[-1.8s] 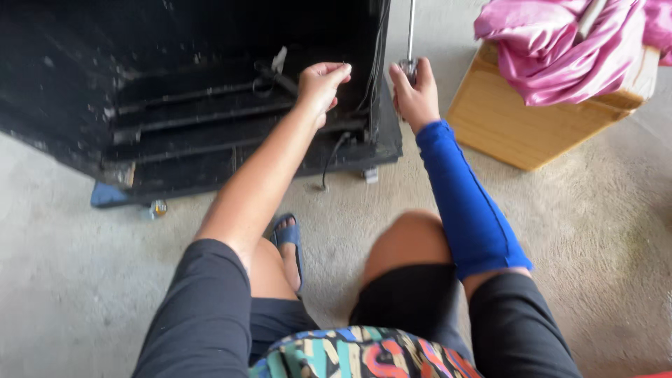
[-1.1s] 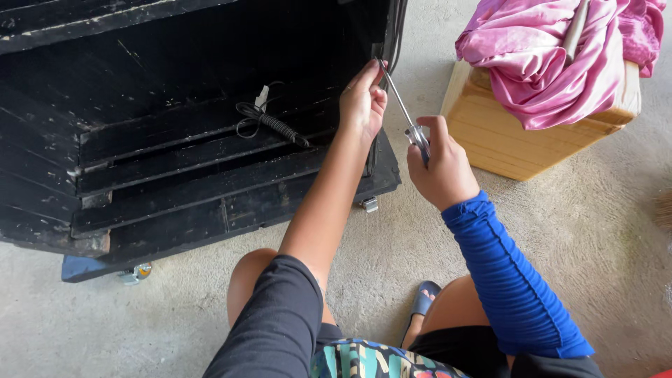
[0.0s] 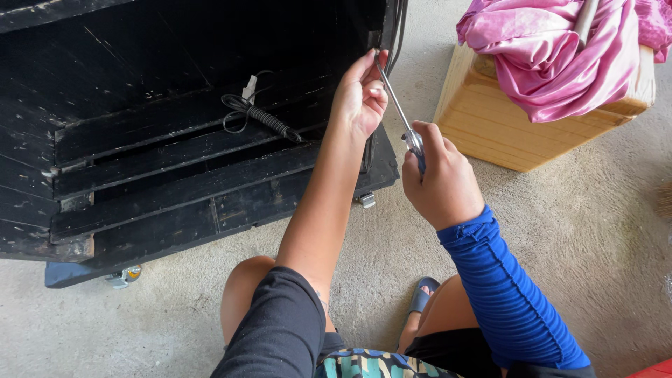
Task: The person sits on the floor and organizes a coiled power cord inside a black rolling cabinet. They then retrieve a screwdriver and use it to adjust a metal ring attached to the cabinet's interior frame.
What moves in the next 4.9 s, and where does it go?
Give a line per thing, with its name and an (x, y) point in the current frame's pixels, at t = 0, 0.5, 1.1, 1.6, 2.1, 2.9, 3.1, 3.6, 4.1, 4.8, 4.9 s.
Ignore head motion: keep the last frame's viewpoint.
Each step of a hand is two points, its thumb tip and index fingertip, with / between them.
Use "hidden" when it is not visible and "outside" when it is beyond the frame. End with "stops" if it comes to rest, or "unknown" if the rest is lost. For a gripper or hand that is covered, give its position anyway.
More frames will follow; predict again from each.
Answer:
clear-handled screwdriver: (410, 130) (410, 131) (409, 127) (412, 117) (405, 123) (407, 112) (402, 119) (413, 111) (398, 119) (393, 123) (408, 110)
small dark screw: (376, 57) (379, 53) (378, 51) (380, 48) stops
left hand: (370, 52)/(375, 58) (373, 50)/(378, 56) (372, 50)/(379, 54) (380, 52)/(394, 57) (381, 50)/(391, 57) (373, 48)/(388, 48) stops
right hand: (412, 154)/(416, 126) (413, 155)/(419, 127) (413, 150)/(418, 126) (425, 134)/(409, 114) (410, 156)/(422, 125) (410, 147)/(414, 137) (418, 144)/(426, 139) (422, 129)/(410, 142) (408, 141)/(412, 140) (413, 141)/(390, 140) (427, 135)/(394, 137)

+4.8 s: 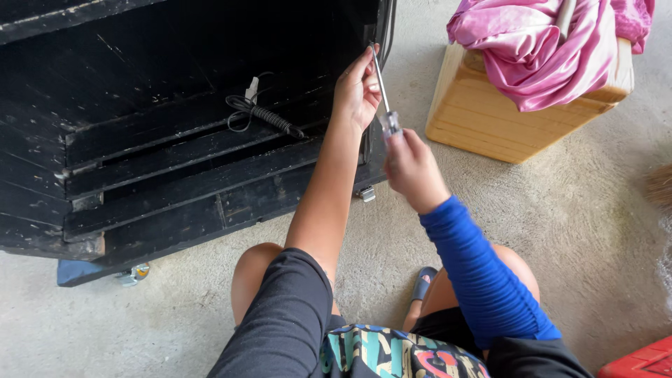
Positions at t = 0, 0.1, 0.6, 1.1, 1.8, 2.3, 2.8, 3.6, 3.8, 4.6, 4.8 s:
clear-handled screwdriver: (390, 114) (403, 102) (399, 111) (401, 114) (396, 121) (420, 151) (368, 164) (337, 99) (323, 91) (364, 86) (365, 85)
brass screw hook: hidden hidden hidden hidden hidden hidden hidden hidden (382, 70) (391, 58) (393, 59)
small dark screw: (371, 46) (372, 43) (372, 43) (374, 44) hidden hidden (323, 116) (337, 75) (324, 69) hidden hidden
left hand: (368, 49)/(377, 50) (369, 49)/(378, 48) (368, 49)/(379, 47) (371, 49)/(380, 50) (376, 40)/(382, 53) (366, 47)/(381, 50) (322, 113)/(327, 117) (333, 81)/(345, 84) (325, 70)/(333, 78) (377, 61)/(380, 63) (380, 59)/(382, 64)
right hand: (409, 130)/(387, 131) (422, 125)/(391, 128) (414, 130)/(404, 128) (410, 126)/(396, 142) (389, 146)/(406, 126) (417, 180)/(437, 172) (372, 178)/(383, 172) (347, 127)/(343, 119) (380, 86)/(380, 86) (401, 62)/(401, 66) (400, 62)/(401, 67)

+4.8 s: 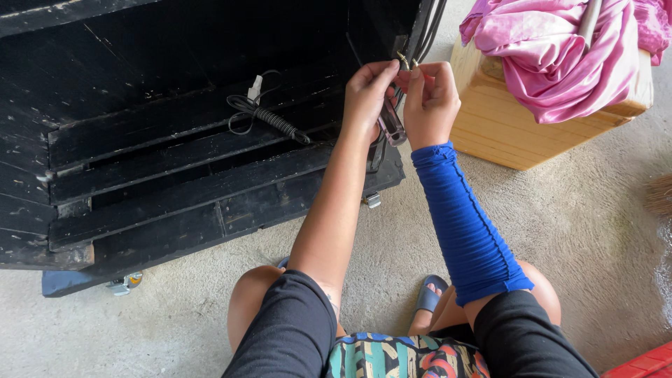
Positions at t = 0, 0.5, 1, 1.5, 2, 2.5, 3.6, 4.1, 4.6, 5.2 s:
clear-handled screwdriver: (377, 89) (369, 91) (383, 89) (384, 84) (376, 92) (386, 97) (377, 82) (370, 82) (367, 87) (361, 89)
left hand: (394, 62)/(396, 67) (388, 65)/(397, 63) (405, 61)/(409, 62) (405, 59)/(409, 60) (399, 70)/(403, 71) (414, 96)/(411, 84) (398, 51)/(405, 60) (391, 55)/(398, 61) (386, 57)/(393, 60) (379, 55)/(388, 59)
right hand: (417, 68)/(418, 73) (401, 80)/(403, 81) (409, 64)/(415, 78) (408, 71)/(417, 81) (408, 59)/(408, 85) (410, 58)/(413, 78) (406, 59)/(406, 64) (403, 60)/(411, 78) (411, 51)/(400, 71) (412, 48)/(404, 71)

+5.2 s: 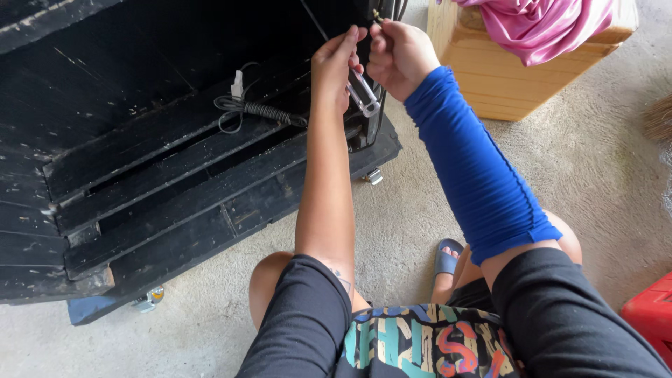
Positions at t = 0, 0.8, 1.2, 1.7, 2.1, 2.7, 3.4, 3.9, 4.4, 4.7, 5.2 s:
clear-handled screwdriver: (343, 65) (333, 66) (332, 66) (335, 67) (333, 68) (329, 69) (329, 70) (331, 69) stops
left hand: (355, 26)/(365, 29) (345, 28)/(355, 30) (344, 28)/(354, 32) (346, 28)/(356, 32) (341, 29)/(351, 32) (337, 32)/(346, 34) (338, 33)/(347, 37) (340, 30)/(349, 34) (342, 29)/(351, 33) stops
right hand: (387, 13)/(383, 37) (389, 12)/(395, 32) (386, 10)/(382, 38) (383, 9)/(379, 32) (377, 9)/(382, 22) (379, 15)/(386, 24) (379, 11)/(384, 28) (376, 24)/(396, 25) (387, 3)/(378, 32) (382, 26)/(403, 23) (391, 4)/(377, 34)

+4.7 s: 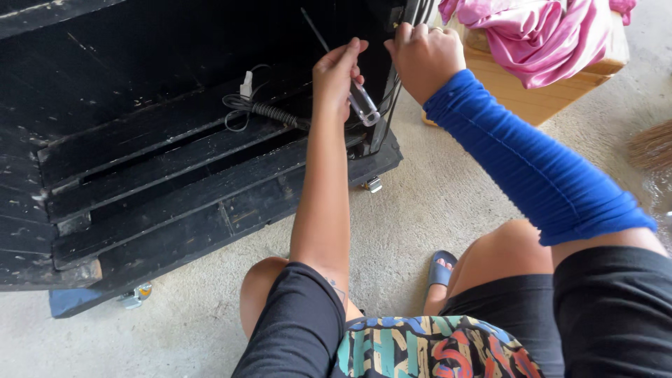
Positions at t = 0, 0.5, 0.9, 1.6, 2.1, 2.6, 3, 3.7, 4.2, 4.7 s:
right hand: (392, 41)/(412, 39) (402, 20)/(388, 47) (397, 35)/(417, 46) (412, 26)/(419, 48) (401, 18)/(400, 43) (398, 31)/(408, 52) (389, 22)/(392, 47) (388, 34)/(411, 42) (407, 19)/(398, 51) (393, 38)/(403, 37)

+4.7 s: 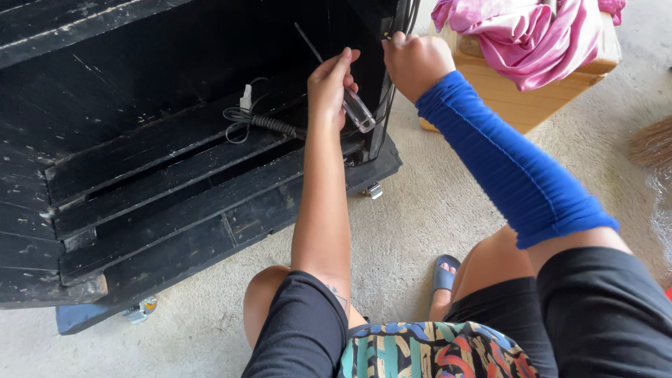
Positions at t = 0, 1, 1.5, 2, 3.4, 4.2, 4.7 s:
clear-handled screwdriver: (339, 84) (337, 89) (332, 91) (332, 94) (335, 90) (332, 92) (329, 96)
left hand: (350, 51)/(358, 54) (350, 56)/(357, 61) (348, 62)/(354, 67) (349, 67)/(354, 72) (352, 64)/(358, 68) (344, 63)/(351, 68) (353, 75)/(353, 78)
right hand: (387, 48)/(397, 45) (396, 76)/(416, 73) (394, 48)/(395, 50) (385, 46)/(394, 45) (380, 72)/(381, 70) (388, 54)/(392, 50) (366, 86)/(376, 83)

